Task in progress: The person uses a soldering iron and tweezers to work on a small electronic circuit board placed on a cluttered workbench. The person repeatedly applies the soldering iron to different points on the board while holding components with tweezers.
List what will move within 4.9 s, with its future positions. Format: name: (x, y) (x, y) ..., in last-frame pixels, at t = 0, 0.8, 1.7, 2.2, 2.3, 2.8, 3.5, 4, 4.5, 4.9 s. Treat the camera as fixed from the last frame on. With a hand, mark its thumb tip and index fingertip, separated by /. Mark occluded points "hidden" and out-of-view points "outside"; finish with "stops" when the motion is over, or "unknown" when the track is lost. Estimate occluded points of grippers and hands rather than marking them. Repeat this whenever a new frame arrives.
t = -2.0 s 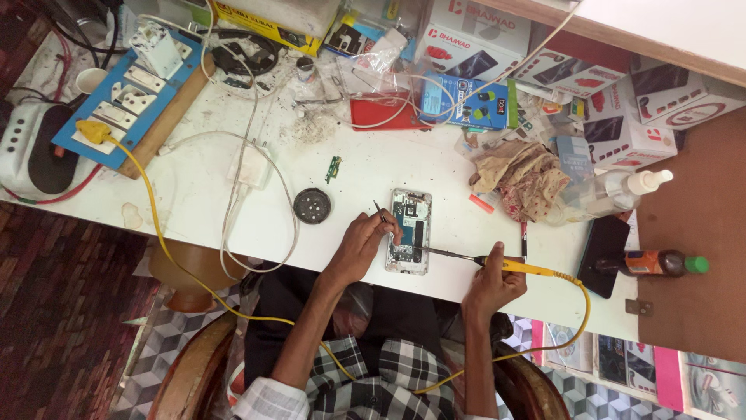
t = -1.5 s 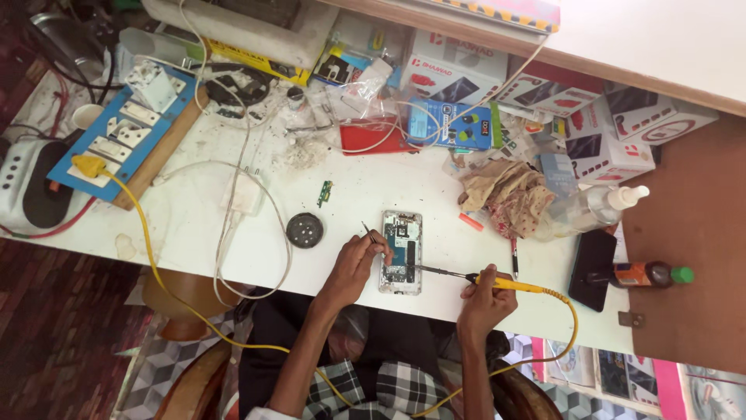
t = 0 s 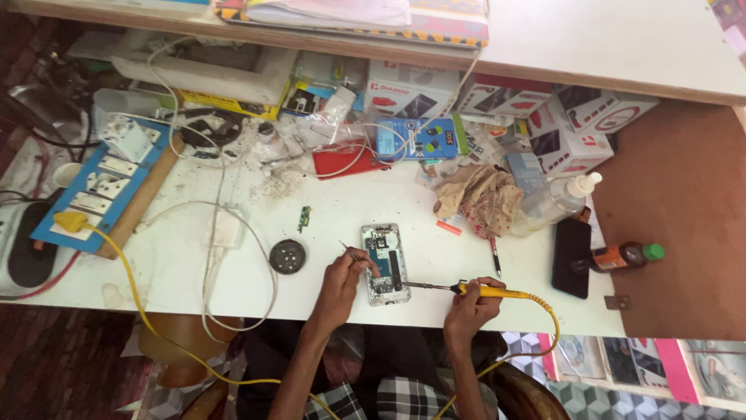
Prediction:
yellow soldering iron: (476, 289) (471, 288) (468, 288) (468, 289) (467, 288) (463, 287) (469, 296) (486, 291) (490, 293) (494, 295)
metal tweezers: (352, 252) (358, 250) (353, 254) (353, 251) (354, 252) (354, 250) (360, 249) (264, 298) (292, 294) (290, 262)
left hand: (363, 259)/(371, 265) (363, 260)/(371, 265) (361, 264)/(368, 269) (360, 260)/(365, 266) (361, 259)/(366, 266) (362, 258)/(367, 266) (366, 259)/(377, 263) (268, 295)/(277, 302) (303, 293)/(285, 286) (312, 263)/(262, 251)
right hand: (473, 281)/(479, 281) (476, 278)/(473, 282) (481, 276)/(472, 286) (476, 279)/(472, 287) (475, 278)/(472, 285) (473, 277)/(466, 289) (476, 284)/(473, 293) (503, 283)/(493, 295) (507, 284)/(498, 305) (506, 287)/(502, 307)

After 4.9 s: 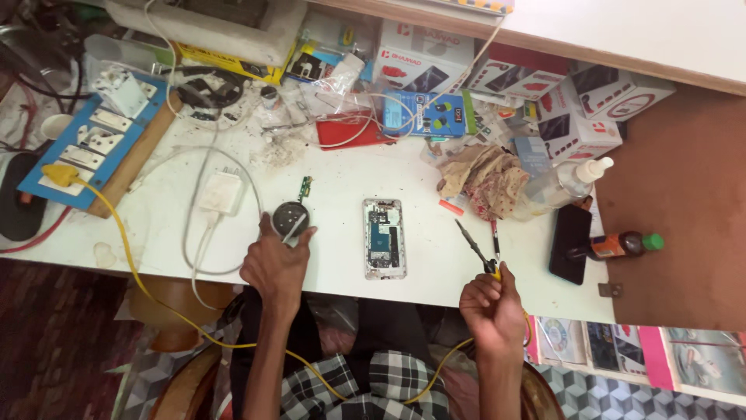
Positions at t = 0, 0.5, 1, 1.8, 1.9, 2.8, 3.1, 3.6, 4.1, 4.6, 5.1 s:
yellow soldering iron: (494, 271) (487, 288) (460, 301) (450, 308) (450, 313) (454, 319) (447, 330) (464, 312) (458, 308) (446, 312) (448, 318)
metal tweezers: (291, 231) (353, 252) (375, 285) (378, 310) (374, 304) (376, 320) (371, 314) (370, 330) (369, 329) (364, 321) (362, 314)
round black disc: (290, 219) (358, 234) (381, 257) (369, 260) (364, 253) (370, 265) (363, 257) (366, 271) (366, 279) (356, 284) (348, 289)
left hand: (314, 233)/(263, 219) (372, 258)/(340, 219) (390, 277)/(368, 239) (383, 276)/(357, 243) (378, 270)/(351, 242) (389, 286)/(352, 249) (378, 277)/(349, 248) (383, 284)/(362, 257) (387, 290)/(360, 257) (384, 287)/(354, 253) (380, 278)/(350, 248)
right hand: (507, 263)/(502, 282) (504, 283)/(492, 283) (458, 298)/(467, 290) (456, 306)/(457, 297) (459, 305)/(455, 305) (468, 315)/(460, 308) (451, 318)/(452, 318) (477, 314)/(472, 304) (478, 308)/(466, 302) (463, 305)/(452, 302) (462, 305)/(447, 307)

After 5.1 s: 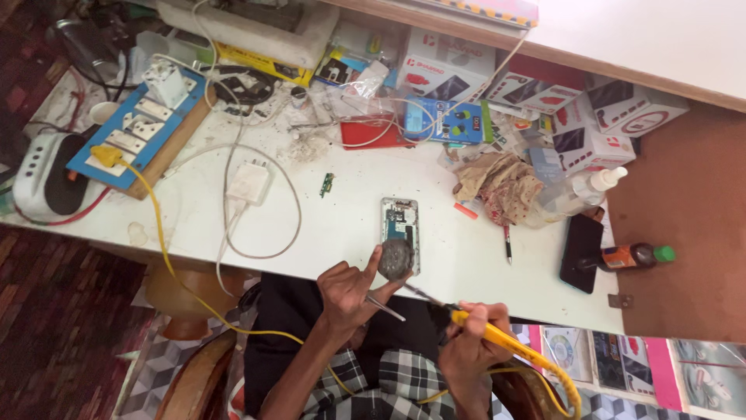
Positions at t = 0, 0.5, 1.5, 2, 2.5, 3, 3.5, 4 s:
yellow soldering iron: (466, 318) (465, 318) (509, 268) (487, 271) (488, 278) stops
metal tweezers: (385, 308) (385, 313) (361, 222) (368, 243) (371, 226) (360, 220) (378, 213) (380, 213)
round black disc: (395, 259) (408, 255) (369, 210) (393, 177) stops
left hand: (403, 277)/(380, 244) (407, 288)/(386, 247) (379, 222)/(343, 206) (375, 244)/(351, 224) (386, 227)/(385, 215) (366, 214)/(380, 213) (385, 217)/(396, 224) (395, 222)/(404, 220)
right hand: (481, 306)/(466, 309) (480, 307)/(466, 307) (534, 266)/(507, 265) (501, 263)/(483, 270) (501, 267)/(483, 275) (494, 266)/(475, 273) stops

